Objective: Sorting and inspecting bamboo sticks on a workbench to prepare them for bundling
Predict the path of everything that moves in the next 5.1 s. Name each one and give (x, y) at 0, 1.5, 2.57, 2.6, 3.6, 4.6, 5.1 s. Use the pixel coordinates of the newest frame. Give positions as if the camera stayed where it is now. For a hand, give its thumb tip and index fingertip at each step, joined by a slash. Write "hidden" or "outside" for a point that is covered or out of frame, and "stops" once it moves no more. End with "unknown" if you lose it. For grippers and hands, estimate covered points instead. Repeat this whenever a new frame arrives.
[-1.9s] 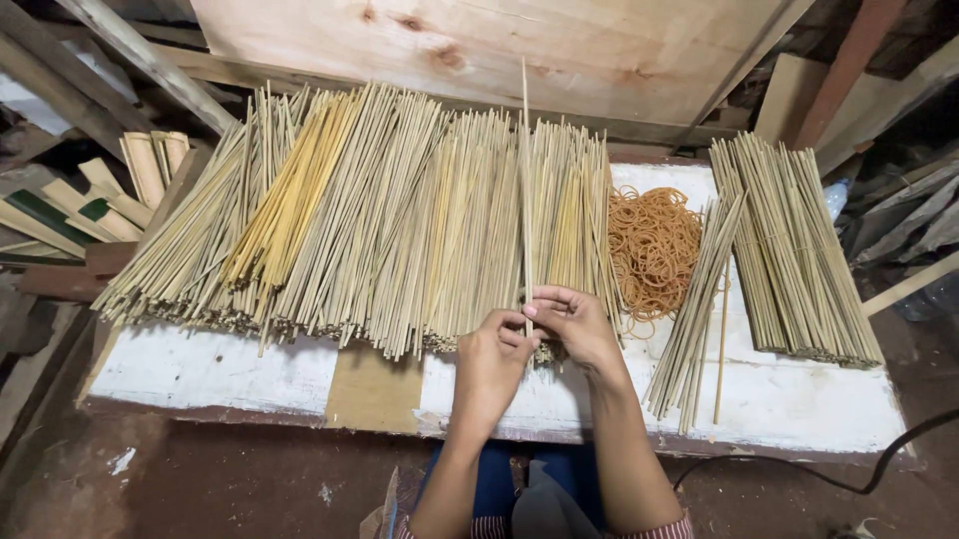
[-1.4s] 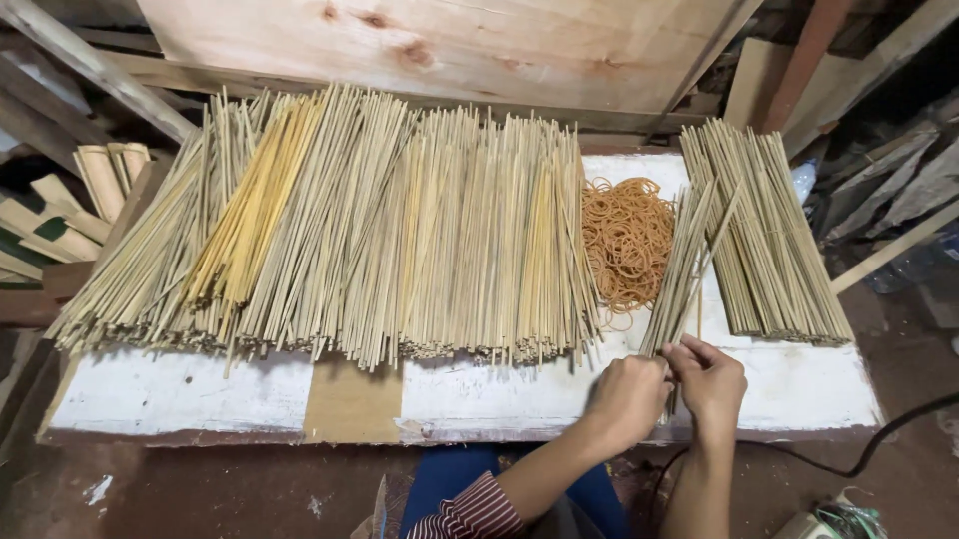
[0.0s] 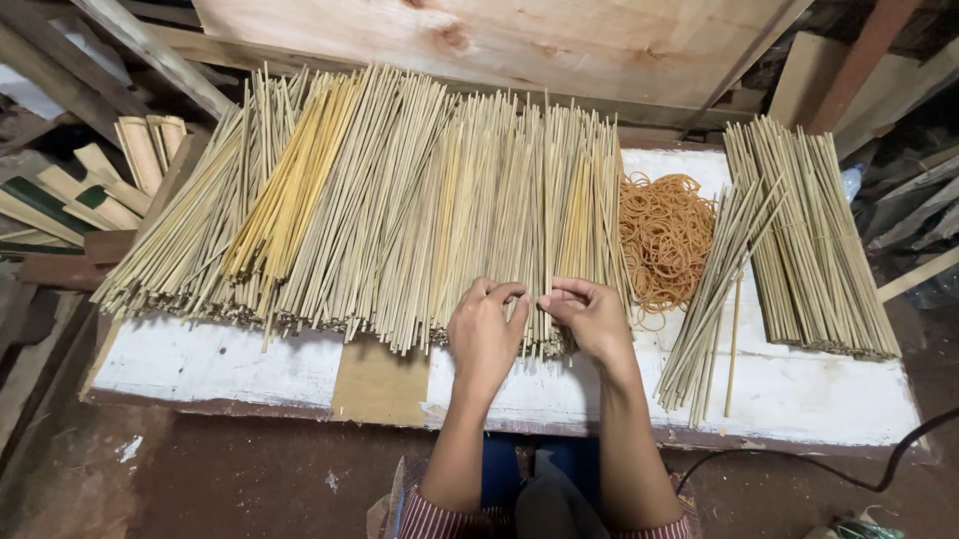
thin pale bamboo sticks: (545, 217) hidden (739, 253) (738, 258) hidden hidden hidden
left hand: (524, 301)/(522, 296) (520, 298)/(521, 292) (678, 378)/(713, 353) (681, 388)/(722, 357) (511, 305)/(508, 296) (648, 353)/(653, 327) (624, 335)/(625, 330)
right hand: (542, 307)/(553, 282) (532, 310)/(543, 281) (700, 352)/(699, 325) (713, 359)/(706, 331) (534, 296)/(530, 270) (654, 321)/(673, 300) (650, 317)/(662, 302)

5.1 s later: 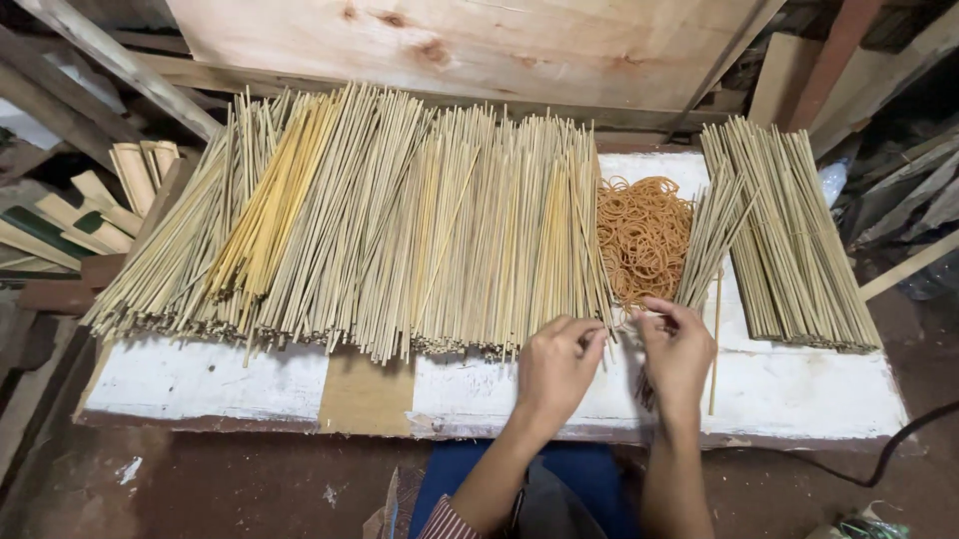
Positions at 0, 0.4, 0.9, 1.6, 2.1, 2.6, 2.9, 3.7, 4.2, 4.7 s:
thin pale bamboo sticks: hidden hidden (520, 239) (709, 294) hidden hidden hidden hidden hidden hidden
thin pale bamboo sticks: hidden hidden hidden hidden hidden hidden hidden hidden (527, 192) (699, 287)
left hand: (601, 340)/(602, 335) (494, 304)/(497, 292) (503, 304)/(505, 303) (663, 387)/(674, 357) (511, 308)/(519, 299) (466, 306)/(461, 286) (459, 309)/(468, 296) (462, 306)/(465, 301) (499, 313)/(499, 298) (658, 388)/(679, 337)
right hand: (629, 321)/(640, 306) (509, 306)/(521, 289) (518, 307)/(528, 289) (686, 355)/(694, 345) (530, 313)/(534, 294) (477, 317)/(488, 286) (475, 317)/(483, 282) (483, 309)/(499, 283) (497, 295)/(508, 278) (695, 350)/(702, 337)

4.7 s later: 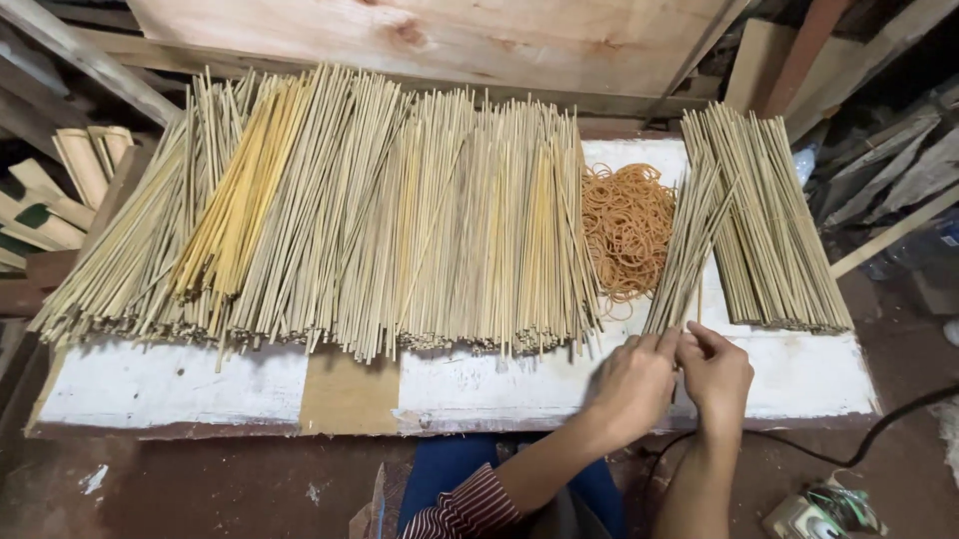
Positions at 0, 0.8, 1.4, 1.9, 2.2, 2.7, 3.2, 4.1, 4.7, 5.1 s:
thin pale bamboo sticks: hidden hidden (485, 225) (691, 275) hidden hidden hidden hidden hidden hidden
thin pale bamboo sticks: hidden hidden hidden hidden hidden hidden (514, 234) (601, 216) hidden hidden
left hand: (652, 380)/(671, 329) (466, 317)/(464, 307) (486, 323)/(481, 299) (666, 380)/(668, 343) (624, 343)/(639, 324) (458, 315)/(454, 298) (462, 304)/(457, 294) (570, 337)/(577, 304) (588, 329)/(593, 313) (457, 307)/(451, 294)
right hand: (685, 339)/(690, 326) (474, 302)/(479, 280) (487, 302)/(492, 276) (673, 333)/(676, 318) (635, 327)/(635, 304) (471, 311)/(479, 290) (476, 307)/(471, 297) (573, 320)/(584, 292) (612, 309)/(622, 293) (472, 303)/(481, 285)

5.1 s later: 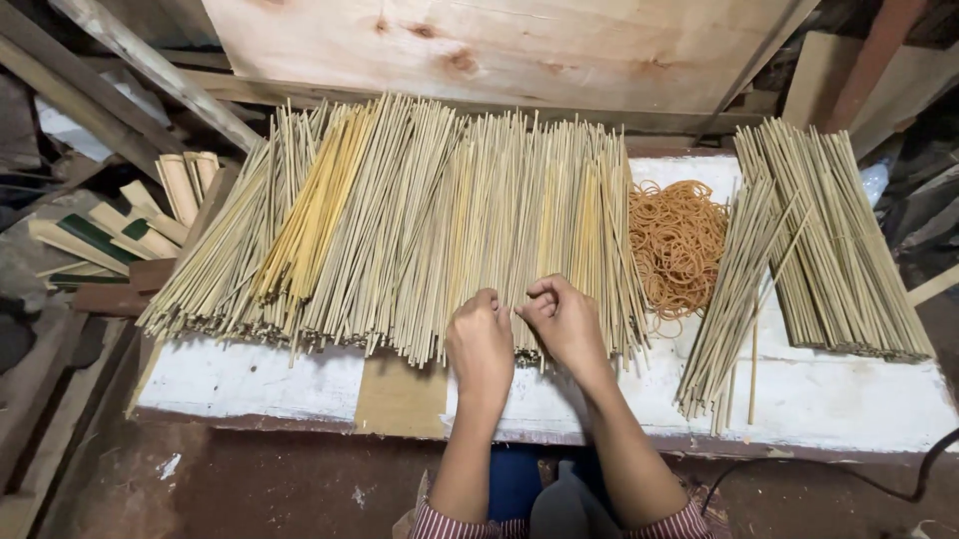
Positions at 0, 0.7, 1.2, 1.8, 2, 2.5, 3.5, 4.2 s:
thin pale bamboo sticks: hidden hidden (519, 212) (774, 260) (747, 290) hidden hidden hidden
left hand: (505, 316)/(499, 304) (502, 319)/(489, 307) (509, 326)/(507, 309) (714, 392)/(720, 362) (705, 387)/(708, 351) (517, 321)/(512, 307) (547, 337)/(550, 302) (677, 369)/(686, 351)
right hand: (519, 312)/(528, 295) (529, 313)/(536, 292) (536, 298)/(531, 289) (716, 356)/(736, 346) (700, 339)/(727, 328) (527, 303)/(533, 289) (549, 307)/(555, 286) (684, 330)/(703, 313)

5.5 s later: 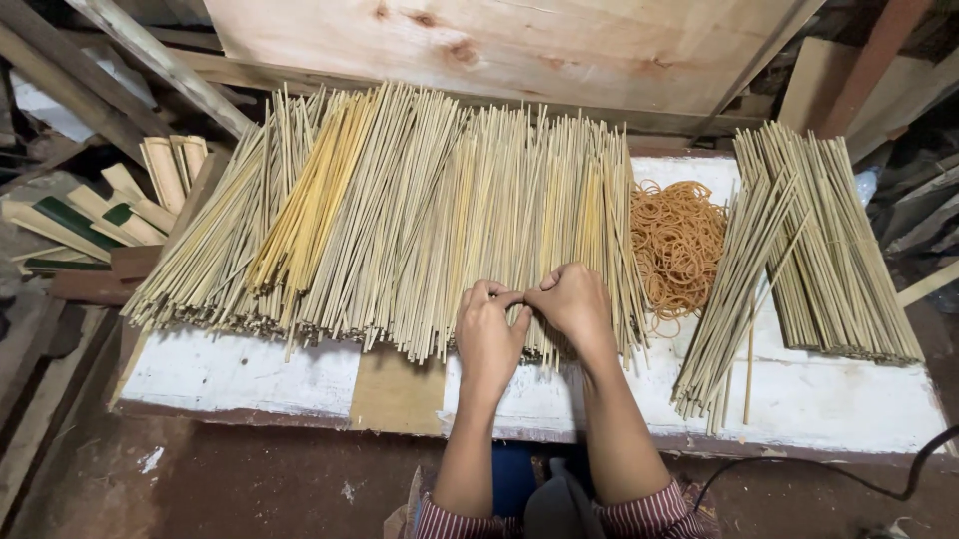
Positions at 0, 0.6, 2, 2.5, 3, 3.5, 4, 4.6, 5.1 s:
thin pale bamboo sticks: hidden hidden hidden hidden hidden (657, 213) (744, 291) hidden hidden
left hand: (526, 315)/(521, 303) (516, 301)/(517, 294) (509, 294)/(500, 285) (505, 309)/(501, 294) (512, 314)/(505, 305) (608, 354)/(617, 335) (711, 397)/(697, 384) (485, 307)/(478, 296) (475, 310)/(478, 301)
right hand: (529, 299)/(540, 295) (527, 288)/(539, 268) (543, 296)/(546, 283) (535, 301)/(541, 276) (544, 296)/(539, 283) (611, 314)/(619, 295) (707, 337)/(734, 327) (492, 282)/(492, 272) (495, 292)/(501, 269)

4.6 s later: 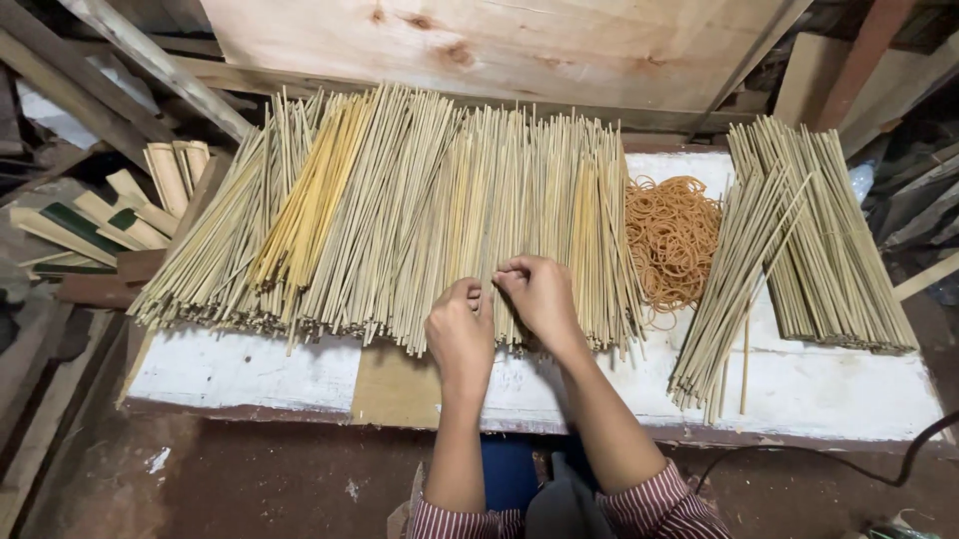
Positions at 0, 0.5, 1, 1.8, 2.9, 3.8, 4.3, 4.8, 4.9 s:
thin pale bamboo stick: hidden hidden (506, 220) (755, 279) stops
thin pale bamboo sticks: hidden hidden hidden hidden (528, 232) (677, 224) hidden hidden hidden
left hand: (488, 301)/(480, 291) (478, 304)/(481, 296) (477, 302)/(478, 288) (704, 374)/(699, 372) (510, 316)/(509, 312) (647, 355)/(646, 334) (633, 337)/(630, 329) (477, 300)/(485, 295) (478, 302)/(483, 296)
right hand: (495, 276)/(494, 267) (497, 286)/(503, 263) (509, 276)/(510, 259) (705, 340)/(719, 328) (538, 311)/(540, 301) (639, 320)/(649, 306) (642, 322)/(652, 309) (492, 302)/(498, 287) (489, 302)/(496, 286)

